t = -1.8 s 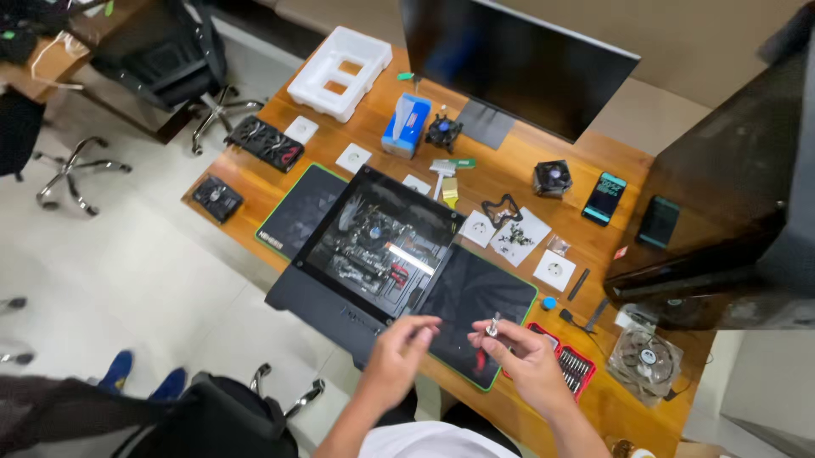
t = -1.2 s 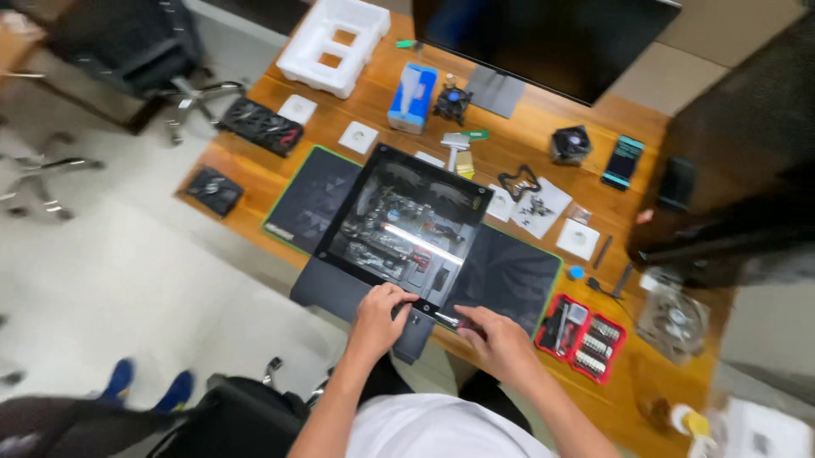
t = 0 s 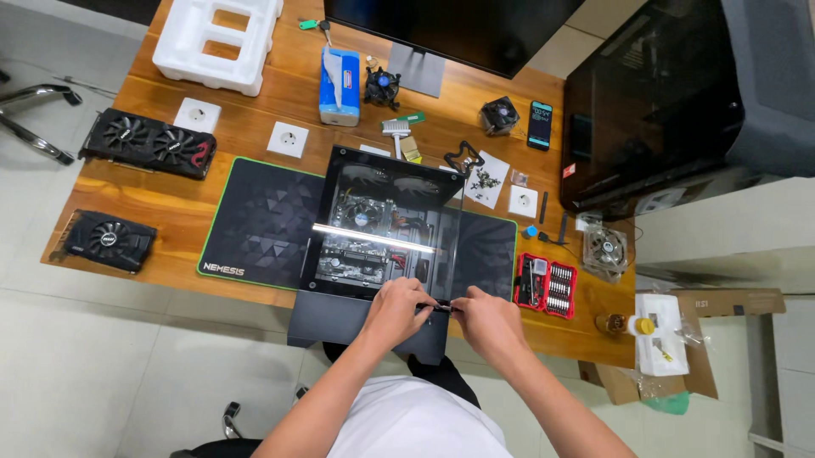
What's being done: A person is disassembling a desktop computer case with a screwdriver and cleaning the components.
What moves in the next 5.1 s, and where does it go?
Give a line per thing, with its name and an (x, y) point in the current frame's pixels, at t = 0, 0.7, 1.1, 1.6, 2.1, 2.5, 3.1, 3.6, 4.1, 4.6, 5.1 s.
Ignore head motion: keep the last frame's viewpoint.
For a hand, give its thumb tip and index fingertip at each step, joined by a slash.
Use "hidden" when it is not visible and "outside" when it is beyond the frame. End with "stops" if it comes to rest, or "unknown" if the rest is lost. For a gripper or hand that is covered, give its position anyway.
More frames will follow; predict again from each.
right hand: (459, 314)/(458, 315) (456, 315)/(459, 312) (455, 314)/(456, 314) (465, 313)/(461, 315) (466, 311)/(464, 315) (458, 314)/(459, 314) (462, 311)/(466, 313) (450, 308)/(459, 308) (451, 308)/(448, 313) (444, 305)/(451, 297) (458, 314)/(440, 306)

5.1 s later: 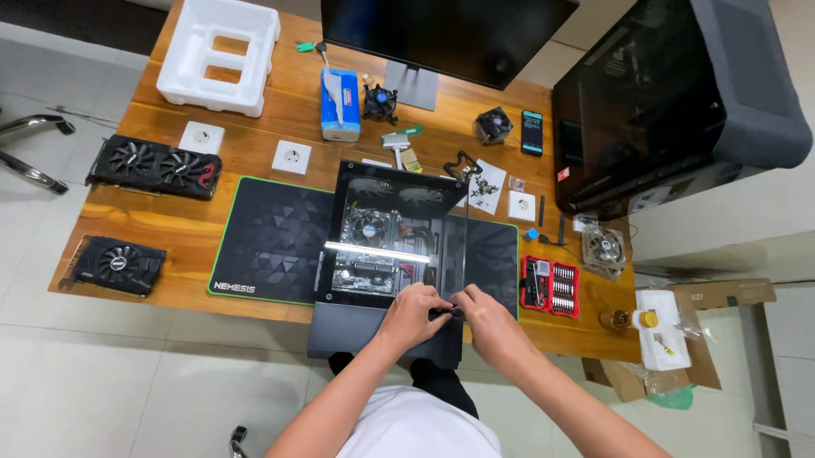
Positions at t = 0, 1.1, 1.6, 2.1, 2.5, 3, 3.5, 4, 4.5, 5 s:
right hand: (476, 317)/(457, 310) (473, 317)/(463, 311) (463, 312)/(463, 301) (451, 311)/(467, 307) (473, 314)/(462, 299) (471, 312)/(466, 299) (469, 310)/(469, 301) (464, 318)/(461, 313) (479, 326)/(463, 314) (478, 327)/(456, 326)

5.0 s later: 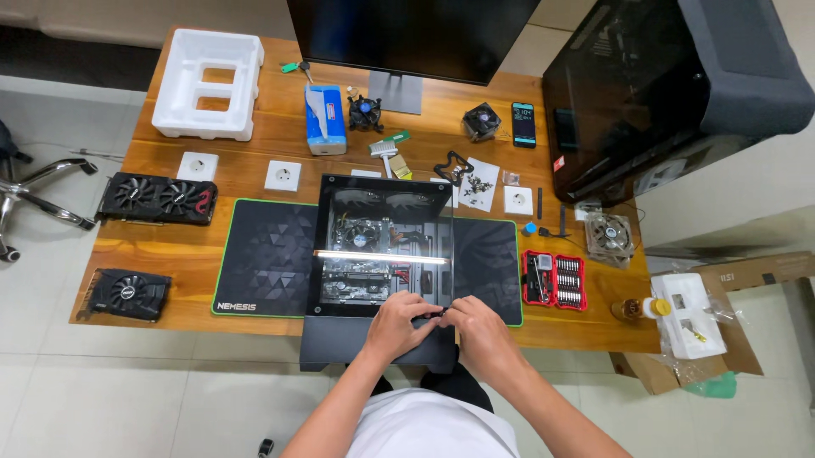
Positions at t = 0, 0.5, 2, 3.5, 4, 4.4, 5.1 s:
red and black screwdriver: (442, 313) (448, 315) (497, 294) stops
left hand: (438, 318)/(442, 308) (438, 319)/(441, 314) (442, 316)/(444, 308) (435, 302)/(444, 296) (447, 300)/(454, 292) (529, 317)/(538, 313) (510, 316)/(513, 316)
right hand: (467, 327)/(445, 328) (459, 324)/(459, 322) (496, 286)/(497, 286) (471, 302)/(473, 298) (545, 315)/(543, 309) (541, 314)/(544, 314) (493, 279)/(496, 280)

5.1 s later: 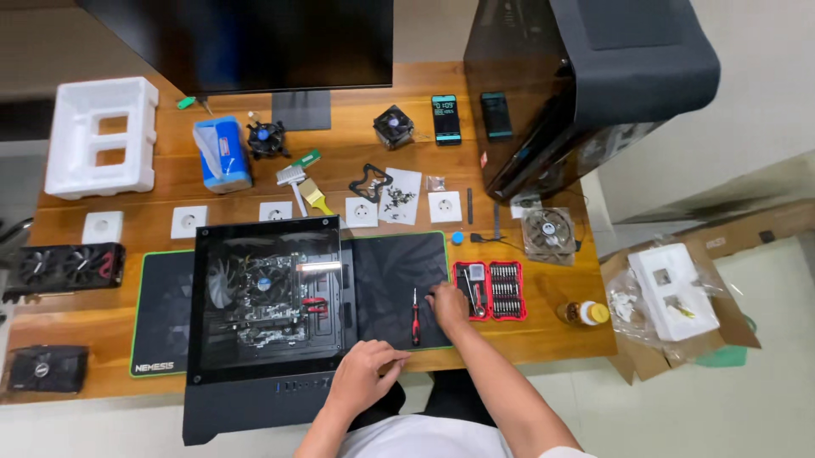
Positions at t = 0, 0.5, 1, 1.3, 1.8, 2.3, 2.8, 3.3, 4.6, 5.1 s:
left hand: (402, 360)/(408, 358) (418, 341)/(424, 333) (461, 284)/(460, 281) (468, 280)/(464, 282) (483, 313)/(475, 315) (478, 314)/(472, 318) (478, 313)/(470, 317) (471, 299)/(469, 298) (474, 293)/(469, 293) (472, 291)/(468, 292)
right hand: (427, 297)/(432, 297) (464, 292)/(465, 289) (481, 284)/(481, 283) stops

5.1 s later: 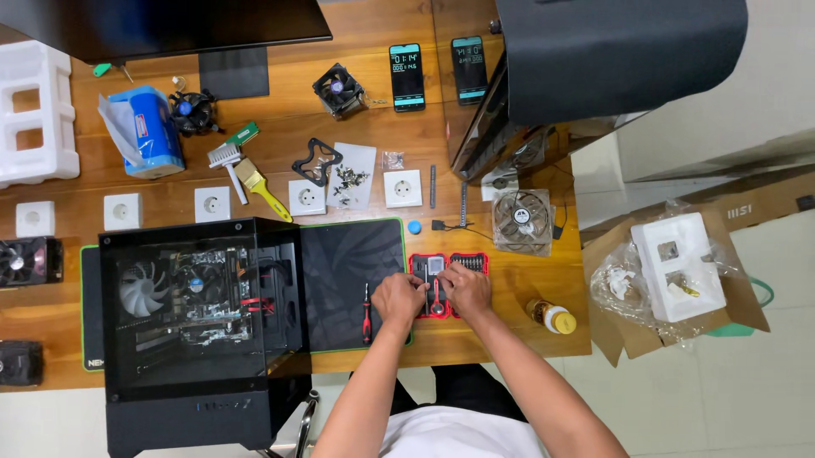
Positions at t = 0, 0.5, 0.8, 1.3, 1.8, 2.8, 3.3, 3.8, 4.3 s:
left hand: (424, 287)/(421, 287) (426, 285)/(424, 286) (425, 285)/(424, 285) (427, 269)/(425, 271) stops

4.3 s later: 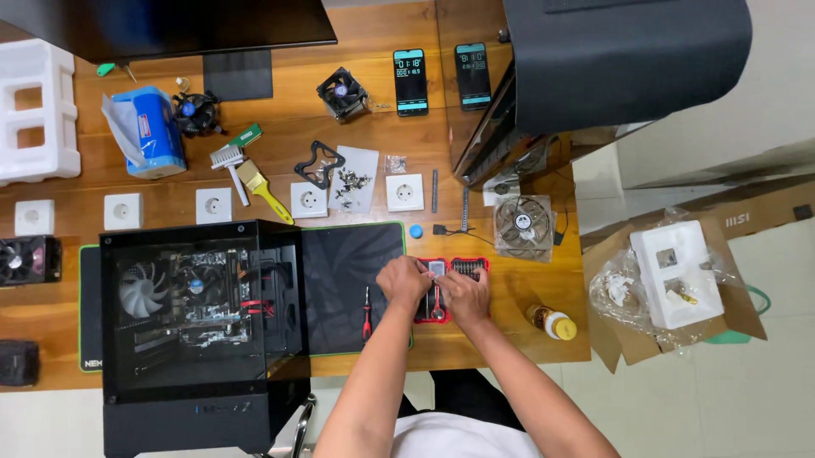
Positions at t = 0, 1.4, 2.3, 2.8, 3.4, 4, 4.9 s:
left hand: (431, 276)/(428, 275) (429, 276)/(426, 276) (406, 285)/(410, 277) (387, 323)/(391, 316) (369, 365)/(379, 356) (362, 372)/(375, 364) (367, 383)/(384, 373)
right hand: (441, 282)/(438, 284) (441, 281)/(444, 274) (443, 257)/(439, 254) (442, 265)/(446, 254) (380, 298)/(387, 293) (385, 289)/(386, 288) (403, 343)/(403, 348)

